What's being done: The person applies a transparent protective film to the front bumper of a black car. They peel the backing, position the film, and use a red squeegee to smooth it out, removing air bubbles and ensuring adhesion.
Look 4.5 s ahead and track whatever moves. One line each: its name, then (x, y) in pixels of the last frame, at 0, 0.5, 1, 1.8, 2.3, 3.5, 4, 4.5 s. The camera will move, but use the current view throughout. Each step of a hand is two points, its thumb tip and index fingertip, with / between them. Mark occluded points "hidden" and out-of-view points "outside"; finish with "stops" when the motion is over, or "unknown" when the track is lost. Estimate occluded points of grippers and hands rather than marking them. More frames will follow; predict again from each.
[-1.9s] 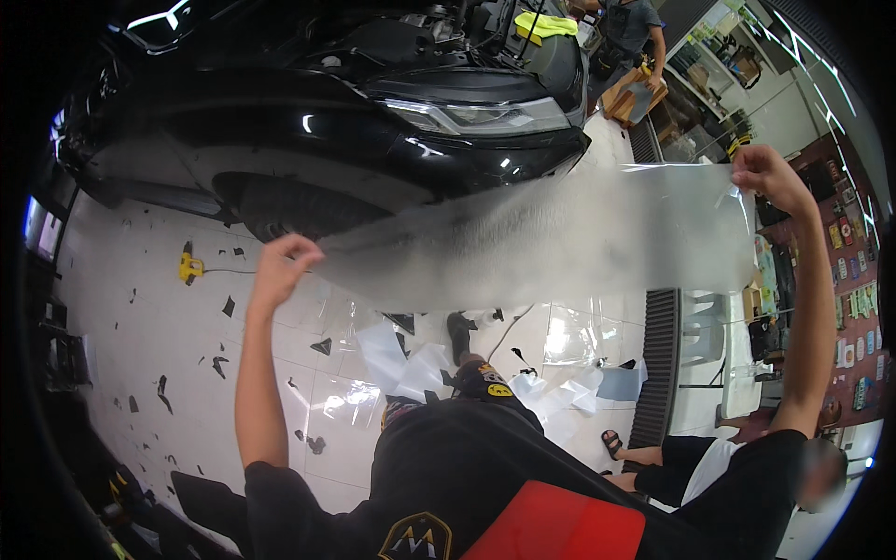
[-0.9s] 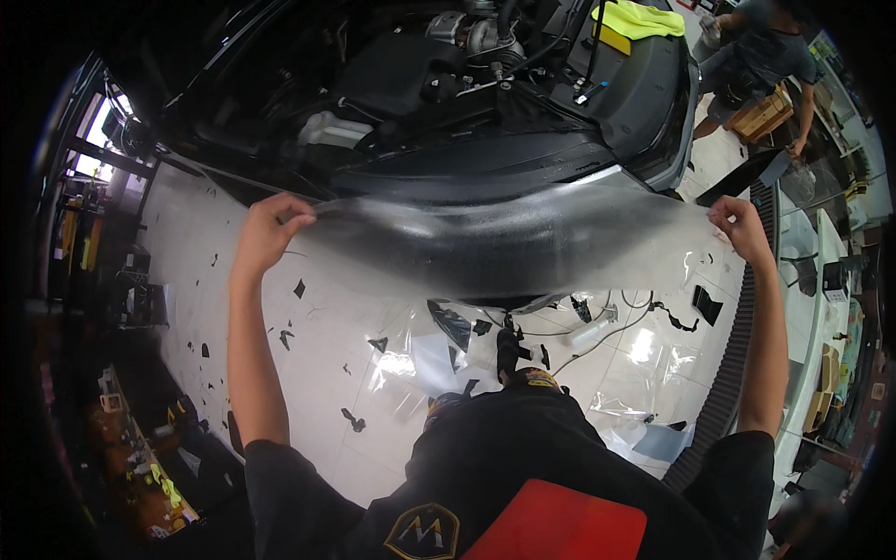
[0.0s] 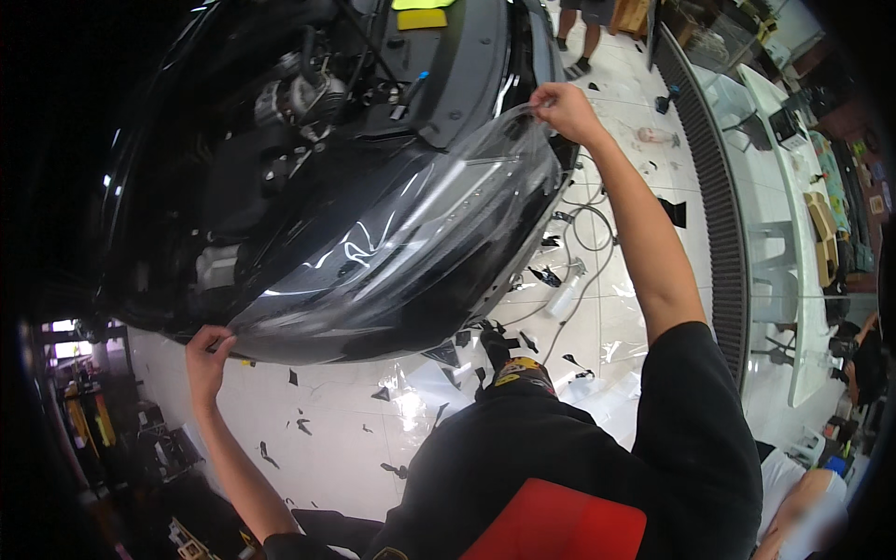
transparent protective film: (406, 238) (396, 247) (404, 230) (389, 253) (362, 266) (330, 210) (354, 252) (335, 297)
spray bottle with black trigger: hidden hidden hidden hidden hidden (535, 355) (550, 392) (412, 444)
left hand: (231, 341)/(226, 337) (238, 338)/(227, 328) (232, 333)/(225, 327) (256, 333)/(236, 328) (272, 332)/(269, 329) (263, 389)/(263, 374) (310, 361)/(315, 361) (319, 370)/(319, 369)
right hand: (538, 109)/(533, 102) (531, 196)/(532, 182) (521, 186)/(522, 176) (533, 266)/(534, 246) (456, 357)/(454, 342) (538, 358)/(541, 353) (548, 369)/(560, 345) (435, 373)/(438, 351)

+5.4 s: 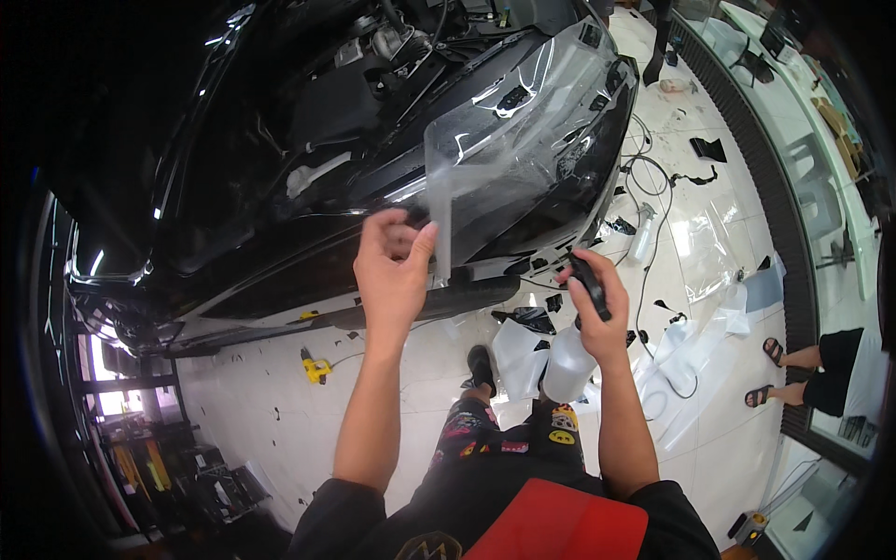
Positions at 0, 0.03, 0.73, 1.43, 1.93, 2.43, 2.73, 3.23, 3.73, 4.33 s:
transparent protective film: (511, 140) (512, 137) (530, 230) (458, 216) (462, 180) (463, 188) (464, 192) (467, 200) (466, 185) (463, 174)
spray bottle with black trigger: (574, 350) (570, 353) (415, 404) (441, 383) (549, 345) (582, 361) (574, 356) stops
left hand: (423, 231)/(405, 219) (419, 232)/(405, 226) (551, 250)/(576, 227) (354, 256)/(358, 261) (293, 250)/(292, 243) unknown
right hand: (572, 283)/(576, 255) (569, 287)/(572, 258) (473, 332)/(491, 301) (438, 364)/(443, 336) (554, 345)/(561, 347) (581, 359)/(588, 357) (494, 317)/(529, 300) (452, 280)/(457, 279) (424, 259)/(427, 260) (420, 256)/(419, 255)

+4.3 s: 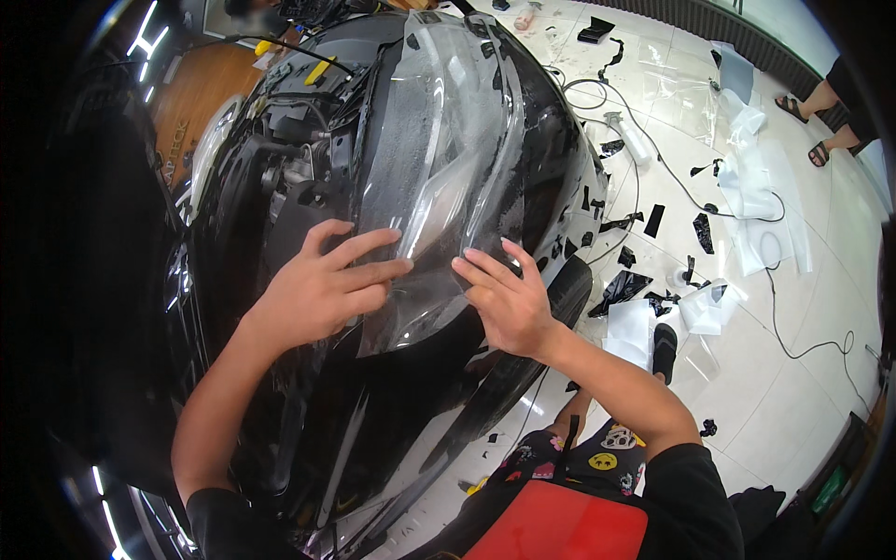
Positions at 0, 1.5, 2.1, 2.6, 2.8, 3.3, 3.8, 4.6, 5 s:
transparent protective film: (441, 175) (434, 186) (433, 179) (424, 161) (422, 158) (426, 164) (443, 174) stops
red squeegee: (563, 525) (563, 525) (563, 525) (563, 525) (563, 525) (563, 525) (654, 503) (397, 309) (389, 352)
left hand: (367, 292)/(376, 291) (370, 297)/(372, 294) (358, 311)/(361, 306) (412, 356)/(438, 282) (448, 341)/(441, 267) (469, 323)/(450, 264) (458, 349)/(452, 278) (481, 344)/(457, 292) (489, 363)/(467, 311)
right hand: (479, 298)/(477, 297) (499, 279)/(493, 273) (494, 294)/(485, 278) (498, 326)/(481, 285) (498, 329)/(481, 286) (539, 331)/(505, 289) (697, 385)/(685, 360) (433, 301)/(401, 281) (425, 332)/(390, 318)

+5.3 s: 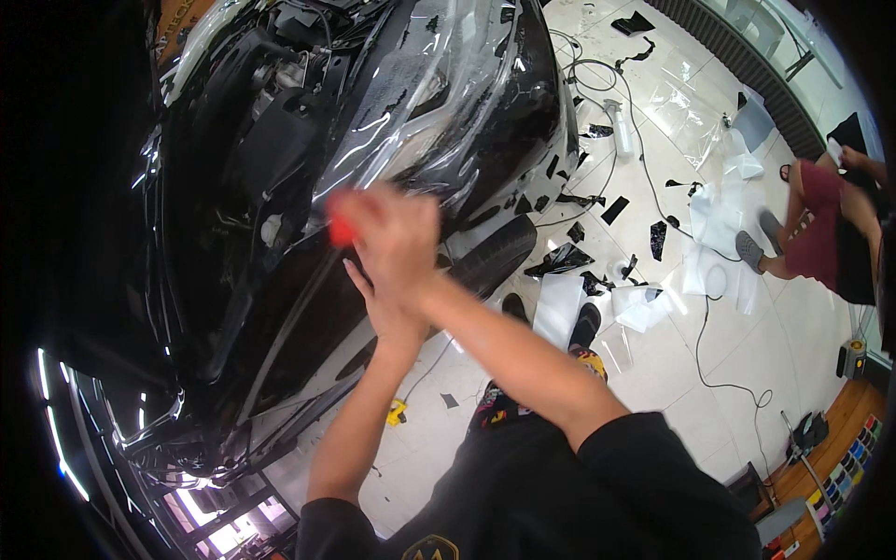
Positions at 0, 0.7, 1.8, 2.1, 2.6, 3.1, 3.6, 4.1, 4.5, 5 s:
transparent protective film: (420, 112) (420, 112) (420, 112) (420, 112) (420, 112) (441, 110) (433, 64) (445, 39) stops
red squeegee: (343, 220) (423, 296) outside stops
left hand: (409, 286)/(409, 235) (412, 280)/(403, 231) (498, 275)/(433, 277) (508, 210)/(455, 251) (505, 154)/(474, 224) (507, 133)/(506, 199) (505, 2)/(506, 13) outside stops
right hand: (371, 208)/(353, 186) (443, 314)/(399, 293) (627, 24)/(620, 20) (567, 23)/(560, 21) outside outside outside outside stops

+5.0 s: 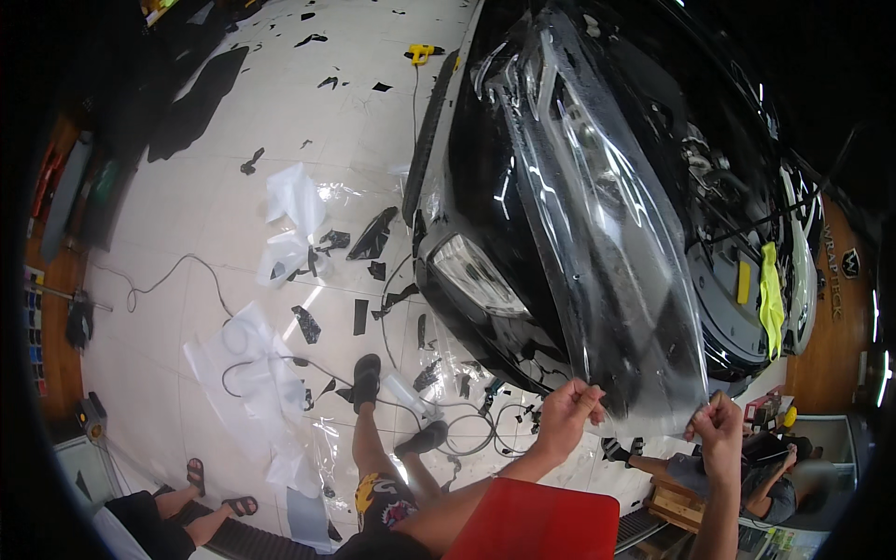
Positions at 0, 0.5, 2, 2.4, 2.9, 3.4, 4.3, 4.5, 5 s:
transparent protective film: (609, 231) (614, 234) (612, 230) (601, 222) (578, 76) (535, 46) (541, 73) (543, 78) (551, 95)
red squeegee: (540, 522) (540, 522) (540, 522) (540, 522) (540, 522) (286, 412) (604, 159) (607, 160) (225, 215)
left hand: (595, 392)/(597, 401) (585, 394)/(588, 406) (601, 368)/(605, 377) (592, 377)/(571, 389) (460, 76)/(439, 78) (503, 74)/(492, 71) (513, 75)/(499, 84) (515, 78)/(499, 87) (519, 77)/(508, 86)
right hand: (693, 414)/(704, 420) (693, 395)/(690, 406) (693, 392)/(696, 400) (677, 358)/(688, 367) (597, 394)/(644, 294) outside (562, 92)/(572, 89) (563, 91)/(573, 90) (284, 17)/outside

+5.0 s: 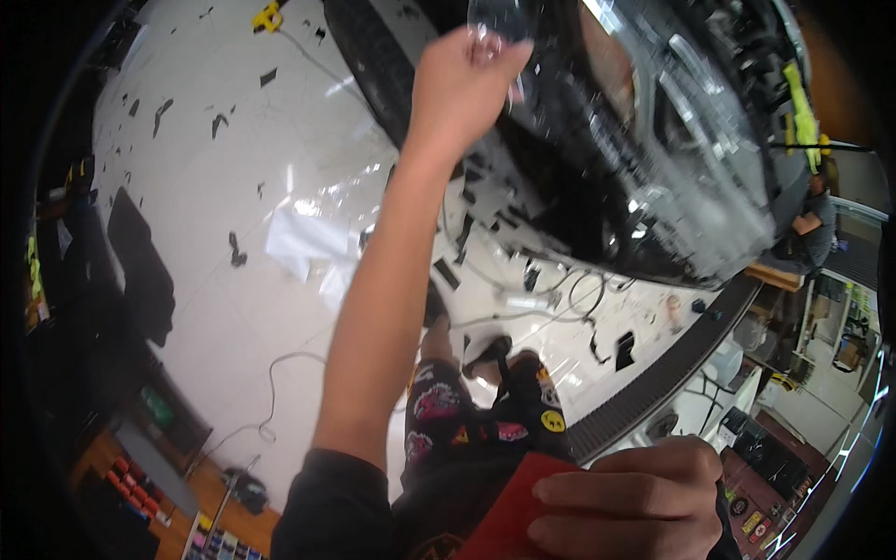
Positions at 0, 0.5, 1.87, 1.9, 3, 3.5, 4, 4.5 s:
transparent protective film: (644, 119) (655, 220) (630, 281) (658, 268) (589, 99) (615, 93) (604, 66) (601, 54)
red squeegee: (532, 507) (548, 418) (548, 418) (548, 418) (548, 418) (548, 418) (665, 144) (588, 120)
spray bottle with grey trigger: (528, 301) (528, 301) (536, 341) (540, 346) (436, 297) (455, 286) stops
left hand: (532, 51)/(513, 63) (488, 150)/(474, 109) (449, 80)/(433, 77) (478, 43)/(459, 42) (478, 49)/(471, 50) (479, 50)/(474, 65) (492, 62)/(482, 83) (484, 57)/(479, 79)
right hand: (541, 554)/(531, 550) (497, 328)/(498, 325) (546, 329)/(561, 316) (553, 334)/(572, 319) (448, 301)/(453, 295) (497, 377)/(535, 328) (658, 123)/(677, 117) (604, 121)/(608, 95)

